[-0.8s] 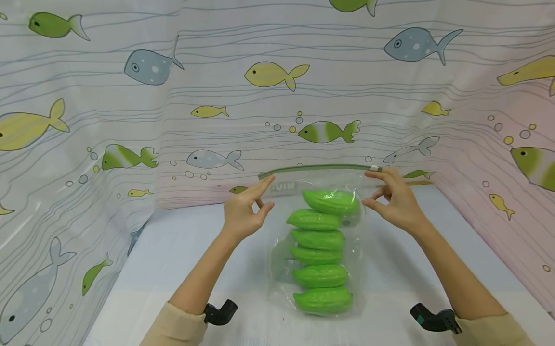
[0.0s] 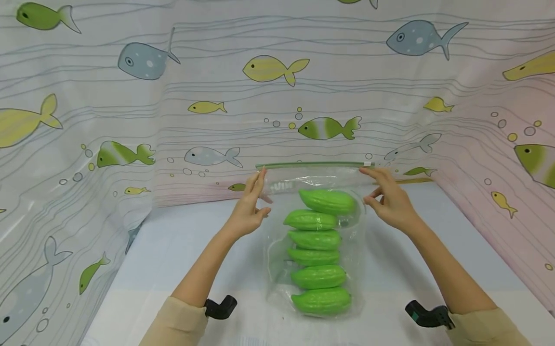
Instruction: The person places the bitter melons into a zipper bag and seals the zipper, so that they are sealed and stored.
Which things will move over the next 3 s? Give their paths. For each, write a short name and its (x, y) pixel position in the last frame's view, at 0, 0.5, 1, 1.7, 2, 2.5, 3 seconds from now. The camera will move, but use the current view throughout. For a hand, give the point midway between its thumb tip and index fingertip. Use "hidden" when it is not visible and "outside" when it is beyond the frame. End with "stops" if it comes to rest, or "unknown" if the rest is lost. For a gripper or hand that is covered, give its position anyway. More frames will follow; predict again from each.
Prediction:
left hand: (262, 189) (265, 192) (265, 207) (267, 218) (271, 228) (273, 229) (302, 262)
right hand: (358, 186) (348, 198) (333, 214) (334, 224) (331, 218) (336, 219) (343, 247)

